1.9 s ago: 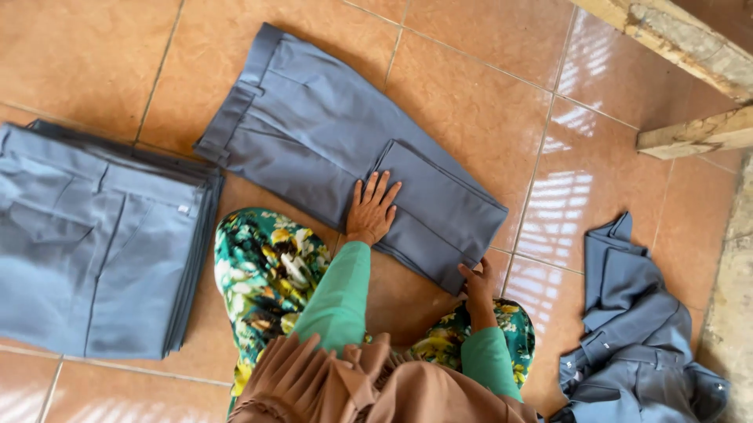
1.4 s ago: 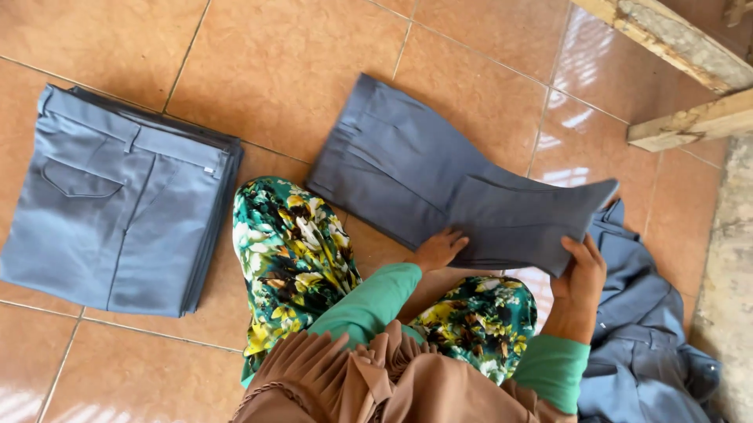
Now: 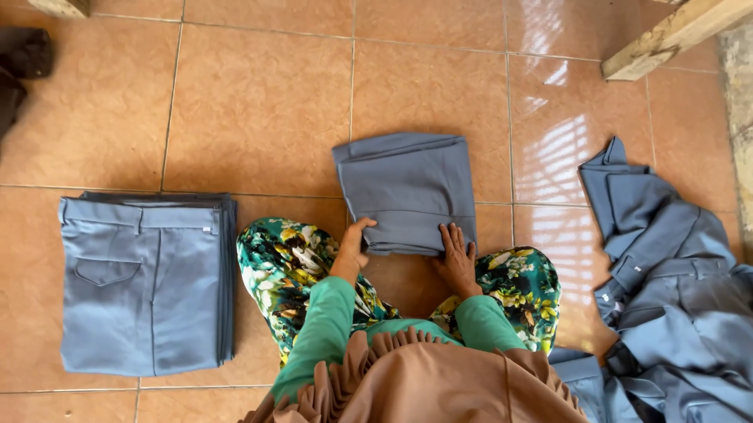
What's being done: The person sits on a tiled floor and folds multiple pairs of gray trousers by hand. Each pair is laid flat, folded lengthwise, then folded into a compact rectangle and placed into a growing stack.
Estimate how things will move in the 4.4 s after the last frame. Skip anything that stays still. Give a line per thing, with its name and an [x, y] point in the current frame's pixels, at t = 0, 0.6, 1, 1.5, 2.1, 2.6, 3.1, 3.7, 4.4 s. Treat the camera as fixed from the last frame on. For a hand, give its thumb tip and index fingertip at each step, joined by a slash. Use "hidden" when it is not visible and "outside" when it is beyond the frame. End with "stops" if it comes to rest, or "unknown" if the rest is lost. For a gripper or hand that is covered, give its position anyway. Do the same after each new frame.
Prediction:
gray trousers: [407, 194] [402, 173] [409, 184] [415, 188] [416, 185] [418, 185] [421, 188] [424, 182] [427, 180]
left hand: [382, 220]/[368, 221] [451, 181]/[441, 156] [344, 214]/[335, 203] [362, 211]/[350, 213] [364, 179]/[349, 181] [355, 160]/[347, 167] [360, 153]/[353, 159] [366, 217]/[357, 221] [357, 212]/[355, 216]
right hand: [430, 260]/[442, 225] [426, 234]/[432, 227] [450, 243]/[457, 232] [468, 231]/[466, 238] [470, 201]/[465, 210] [472, 185]/[474, 189] [479, 173]/[479, 177] [472, 230]/[471, 234] [468, 235]/[471, 237]

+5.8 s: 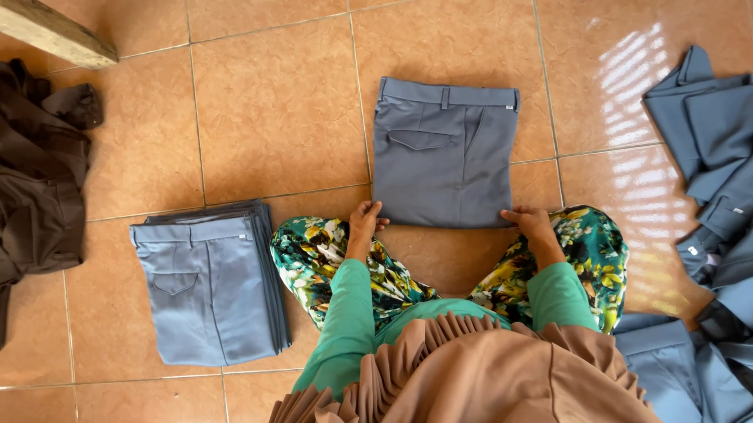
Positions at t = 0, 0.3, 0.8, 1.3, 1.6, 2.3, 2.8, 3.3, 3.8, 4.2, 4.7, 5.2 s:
gray trousers: [445, 154] [445, 157] [445, 161] [445, 164] [445, 166] [427, 197] [137, 281] [195, 308] [185, 305] [205, 289] [202, 290] [198, 288]
left hand: [378, 203]/[378, 204] [381, 208]/[377, 205] [391, 204]/[382, 208] [397, 199]/[388, 201] [457, 225]/[459, 237] [408, 229]/[398, 222] [188, 326]/[180, 312] [227, 355]/[218, 354] [170, 326]/[151, 330] [172, 234]/[153, 238] [151, 235]/[133, 238] [255, 186]/[240, 181]
right hand: [499, 212]/[504, 213] [503, 201]/[506, 207] [506, 201]/[511, 202] [506, 204]/[516, 202] [501, 214]/[507, 214] [491, 164]/[491, 154] [230, 158]/[235, 138] [255, 245]/[264, 215] [249, 235]/[254, 210] [256, 222]/[256, 210] [248, 218]/[253, 206] [292, 190]/[294, 168]

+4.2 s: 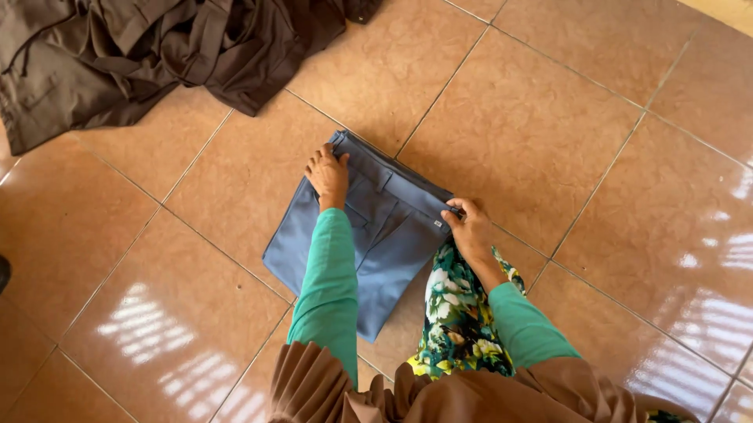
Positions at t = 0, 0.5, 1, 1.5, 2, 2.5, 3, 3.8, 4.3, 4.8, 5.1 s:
left hand: [347, 157]/[331, 147] [337, 146]/[324, 137] [475, 187]/[464, 171] [632, 279]/[619, 241] outside outside outside outside outside/[722, 410] outside [713, 382]/[693, 374]
right hand: [443, 213]/[451, 203] [445, 206]/[452, 198] [506, 216]/[524, 202] [630, 292]/[666, 286] outside outside outside outside outside outside outside

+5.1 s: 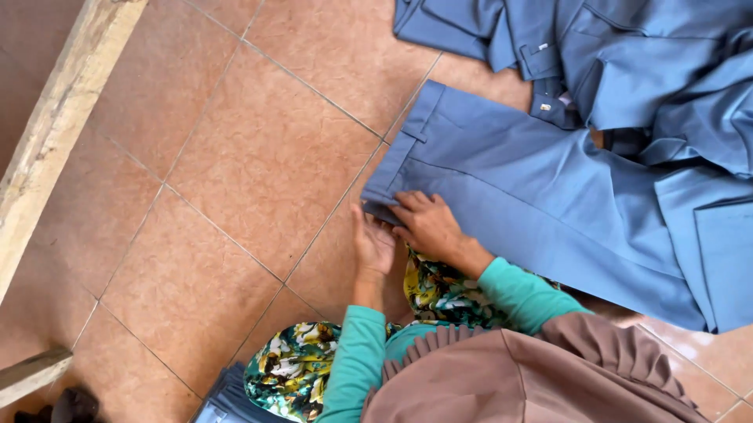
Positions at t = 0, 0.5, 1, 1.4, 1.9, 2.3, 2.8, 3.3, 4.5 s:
gray trousers: [565, 206] [552, 183] [438, 141] [387, 176] [378, 170] [354, 174] [291, 240] [269, 243] [276, 253]
left hand: [355, 205]/[367, 195] [329, 122]/[319, 118] [255, 246]/[254, 248] [218, 316]/[230, 324] [269, 287]/[290, 289] [255, 272]/[268, 276] [254, 321]/[281, 319] [227, 281]/[252, 276] [299, 288]/[290, 279]
right hand: [394, 229]/[391, 209] [430, 189]/[428, 183] [346, 220]/[339, 216] [313, 272]/[308, 274] [312, 258]/[314, 260] [342, 235]/[345, 237] [322, 249]/[326, 254] [336, 215]/[338, 217] [371, 202]/[374, 183]

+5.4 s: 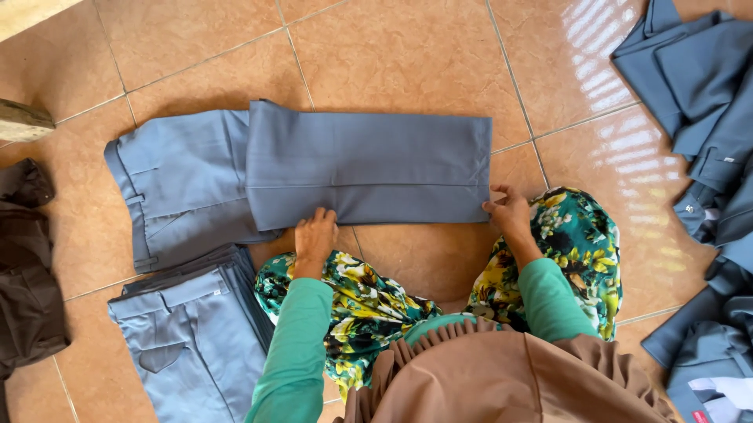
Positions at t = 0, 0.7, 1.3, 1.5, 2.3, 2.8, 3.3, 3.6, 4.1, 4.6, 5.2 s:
gray trousers: [318, 170] [324, 168] [371, 157] [335, 162] [322, 163] [439, 148] [425, 149] [422, 150] [413, 159] [362, 211] [405, 174]
left hand: [332, 224]/[330, 221] [367, 195]/[355, 176] [470, 179]/[466, 160] [350, 168]/[368, 164] [327, 207]/[323, 195] [462, 205]/[460, 182] [353, 175]/[356, 180] [361, 201]/[350, 198] [377, 216]/[354, 215] [336, 250]/[334, 243] [417, 239]/[418, 264]
right hand: [486, 203]/[494, 188] [484, 159]/[492, 140] [486, 111]/[492, 74] [373, 155]/[384, 115] [449, 174]/[463, 154] [542, 128]/[541, 101] [408, 193]/[414, 164] [453, 211]/[457, 182] [440, 231]/[453, 183] [452, 234]/[430, 210] [435, 227]/[432, 228]

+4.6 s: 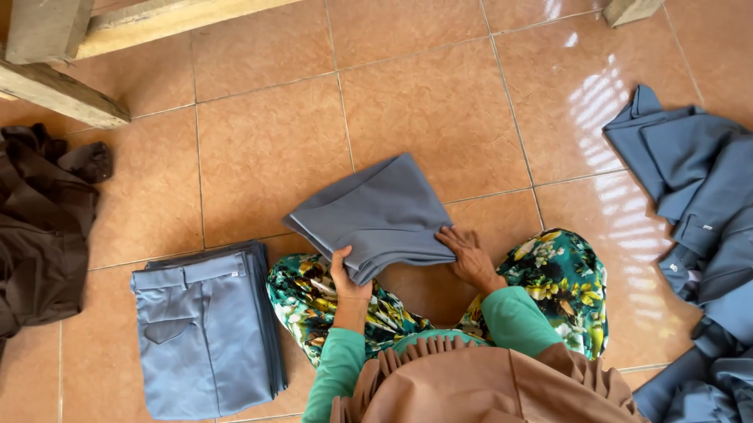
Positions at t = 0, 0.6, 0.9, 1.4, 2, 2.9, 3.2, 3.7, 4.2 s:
gray trousers: [376, 217] [418, 195] [418, 197] [395, 227] [153, 298] [211, 325] [191, 332] stops
left hand: [350, 238]/[349, 235] [420, 253]/[418, 280] [413, 244]/[401, 247] [374, 257]/[364, 242] [157, 378]/[143, 373] [225, 393]/[207, 410] [206, 376]/[161, 388] [225, 301]/[200, 294] [226, 300]/[200, 293]
right hand: [453, 257]/[435, 233] [438, 243]/[435, 249] [435, 246]/[430, 251] [472, 214]/[480, 191] [226, 200]/[225, 179] [243, 259]/[244, 236] [238, 266]/[218, 248] [232, 298]/[210, 281] [233, 299]/[210, 281]

